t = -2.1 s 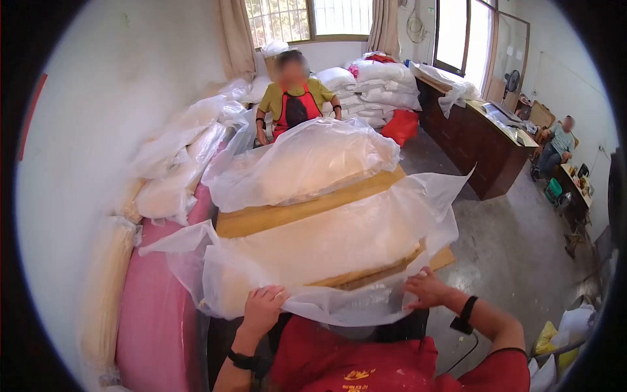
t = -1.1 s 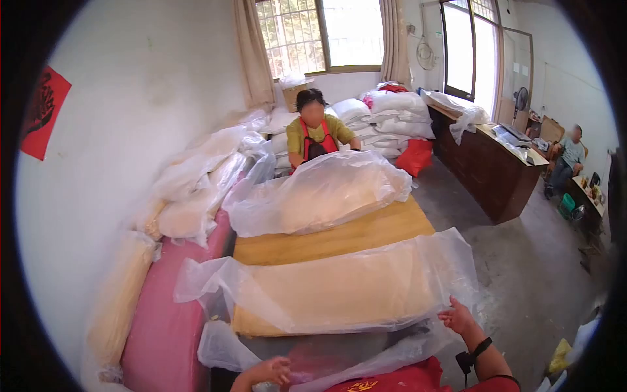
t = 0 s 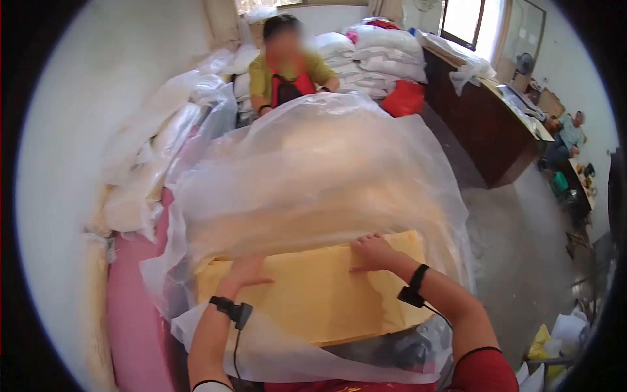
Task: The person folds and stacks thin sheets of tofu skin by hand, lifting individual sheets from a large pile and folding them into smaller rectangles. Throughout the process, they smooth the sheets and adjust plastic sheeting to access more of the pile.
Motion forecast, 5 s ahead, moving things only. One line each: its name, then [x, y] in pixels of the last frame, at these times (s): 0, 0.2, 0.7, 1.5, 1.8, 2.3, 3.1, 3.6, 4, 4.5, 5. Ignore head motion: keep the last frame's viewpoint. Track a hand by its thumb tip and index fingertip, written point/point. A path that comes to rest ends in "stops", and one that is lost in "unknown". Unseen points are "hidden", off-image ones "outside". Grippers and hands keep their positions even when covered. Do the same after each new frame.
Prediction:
translucent plastic sheeting: [313, 220] [313, 220] [313, 220] [289, 209] [294, 225] [292, 226] [310, 222] [314, 225] [303, 235] stops
large stack of tofu skin sheets: [313, 292] [311, 290] [314, 309] [314, 298] [314, 298] [314, 298] [314, 298] [314, 298] [314, 298] [313, 297] [309, 313]
left hand: [274, 282]/[266, 256] [273, 282]/[265, 258] [258, 314]/[254, 293] [215, 219]/[205, 182] [226, 243]/[222, 221] [208, 222]/[204, 207] [239, 206]/[241, 199] [240, 249]/[236, 221] [257, 259]/[253, 234] [288, 303]/[280, 277] [240, 351]/[240, 332]
right hand: [355, 273]/[358, 249] [350, 272]/[356, 246] [375, 301]/[370, 282] [365, 180]/[359, 153] [350, 181]/[351, 172] [360, 138]/[361, 122] [402, 149]/[403, 147] [363, 158]/[354, 143] [343, 267]/[340, 244] [334, 292]/[337, 265] [391, 335]/[387, 323]

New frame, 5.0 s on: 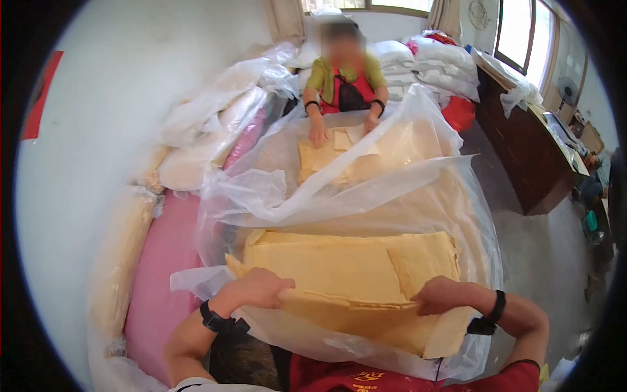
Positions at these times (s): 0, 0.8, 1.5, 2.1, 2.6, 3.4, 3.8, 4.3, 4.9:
thin yellow tofu skin sheet: hidden [349, 293] [355, 299] [382, 294] [387, 289] [398, 298] [392, 293] [376, 276] [345, 282]
left hand: [282, 306]/[287, 289] [299, 332]/[300, 322] [271, 310]/[260, 297] [366, 331]/[361, 308] [371, 317]/[369, 295] [349, 292]/[353, 289] [340, 292]/[344, 289] [310, 277]/[318, 268] [299, 295]/[302, 293]
right hand: [421, 314]/[419, 304] [412, 327]/[407, 315] [401, 337]/[406, 315] [361, 338]/[366, 315] [386, 319]/[388, 302] [376, 337]/[381, 322] [433, 302]/[427, 288] [406, 284]/[418, 261] [402, 278]/[401, 271]

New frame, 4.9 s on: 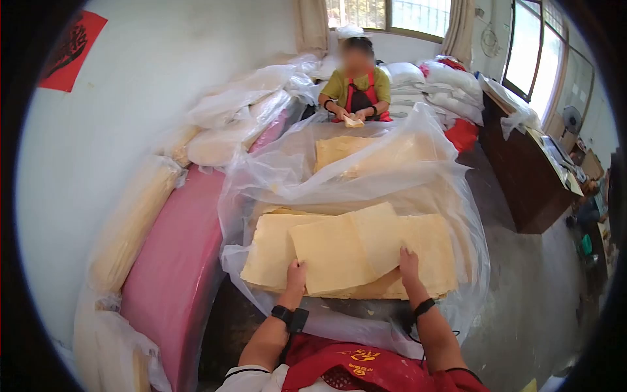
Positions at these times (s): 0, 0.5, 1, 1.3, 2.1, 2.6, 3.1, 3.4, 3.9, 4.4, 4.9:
thin yellow tofu skin sheet: [348, 248] [331, 254] [354, 249] [351, 255] [256, 243] [178, 270] stops
left hand: [306, 261]/[308, 259] [314, 265]/[314, 261] [352, 260]/[354, 243] [356, 262]/[356, 245] [258, 255]/[246, 241] [223, 268]/[215, 257] [301, 274]/[309, 270] [290, 252]/[290, 246] [278, 278]/[273, 271] [272, 270]/[261, 260] [286, 278]/[285, 280]
right hand: [396, 252]/[396, 249] [337, 293]/[337, 273] [370, 272]/[370, 268] [375, 268]/[386, 259] [360, 291]/[366, 268] [368, 293]/[369, 272] [382, 273]/[377, 266] [380, 278]/[374, 268] [382, 300]/[381, 281] [391, 303]/[396, 280] [402, 283]/[399, 275]

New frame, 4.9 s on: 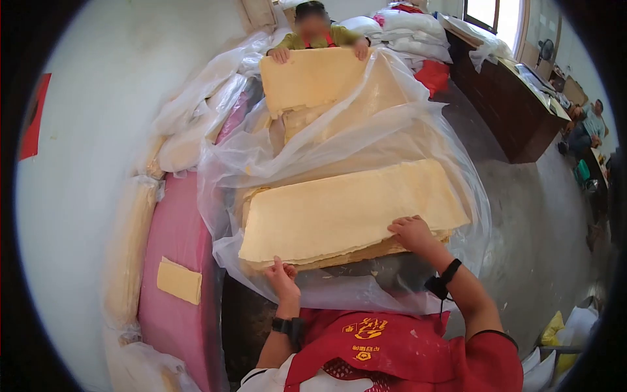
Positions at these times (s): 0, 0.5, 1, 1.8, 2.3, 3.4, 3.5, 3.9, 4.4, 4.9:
large stack of tofu skin sheets: [348, 216] [353, 212] [357, 210] [358, 209] [356, 203] [350, 204] [351, 204] [348, 205] [351, 208] [349, 223]
left hand: [279, 258]/[279, 261] [347, 260]/[352, 233] [345, 238]/[350, 231] [343, 253]/[353, 231] [336, 247]/[344, 226] [317, 269]/[313, 255] [309, 267]/[305, 254] [308, 255]/[304, 241] [291, 262]/[294, 249] [277, 282]/[283, 269]
right hand: [398, 237]/[393, 229] [398, 248]/[395, 235] [399, 251]/[393, 251] [397, 245]/[394, 240] [393, 243]/[389, 232] [394, 243]/[390, 234] [394, 242]/[391, 232] [394, 232]/[392, 221] [409, 247]/[406, 237] [428, 257]/[425, 247]

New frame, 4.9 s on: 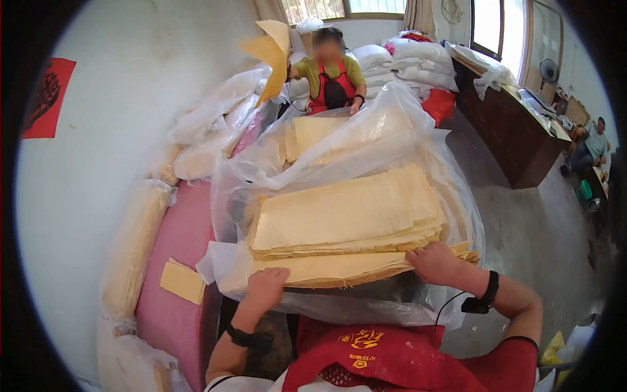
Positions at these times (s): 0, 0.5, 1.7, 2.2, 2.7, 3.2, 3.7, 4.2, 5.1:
translucent plastic sheeting: [338, 170] [338, 170] [333, 174] [340, 184] [346, 185] stops
large stack of tofu skin sheets: [348, 230] [353, 215] [361, 240] stops
thin yellow tofu skin sheet: hidden hidden [325, 233] [325, 233] [325, 233] [325, 233] [325, 233] [383, 228] [430, 225]
left hand: [280, 285]/[286, 272] [291, 209]/[295, 197] [306, 287]/[304, 274] [278, 280]/[271, 277] [263, 277]/[256, 272] [265, 277]/[256, 272] [255, 267]/[254, 264] [391, 274]/[397, 254] [393, 252]/[392, 250]
right hand: [420, 267]/[418, 258] [408, 192]/[408, 185] [376, 296]/[382, 296] [385, 318]/[388, 318] [373, 307]/[375, 302] [325, 278]/[322, 258] [402, 252]/[409, 237] [448, 246]/[451, 245] [442, 209]/[439, 209]

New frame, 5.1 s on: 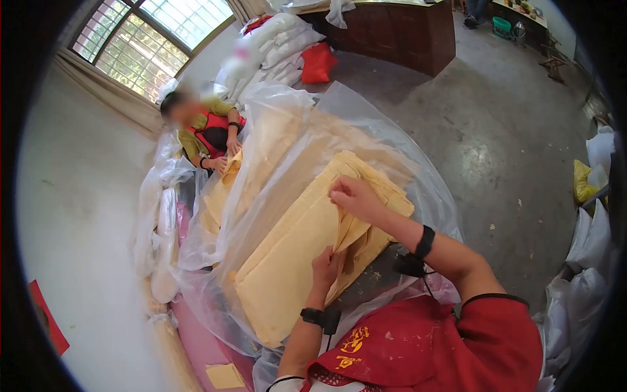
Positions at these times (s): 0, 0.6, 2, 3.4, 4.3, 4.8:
thin yellow tofu skin sheet: [318, 235] [270, 215] [193, 273] [223, 347] [252, 299] [223, 290]
left hand: [336, 253]/[333, 251] [276, 239]/[274, 237] [260, 335]/[254, 320] [262, 338]/[257, 331] [301, 292]/[287, 282] [279, 274]/[276, 260]
right hand: [334, 195]/[334, 196] [351, 252]/[348, 233] [196, 240]/[198, 217] [260, 313]/[261, 313] [351, 262]/[349, 260] [331, 262]/[317, 253]

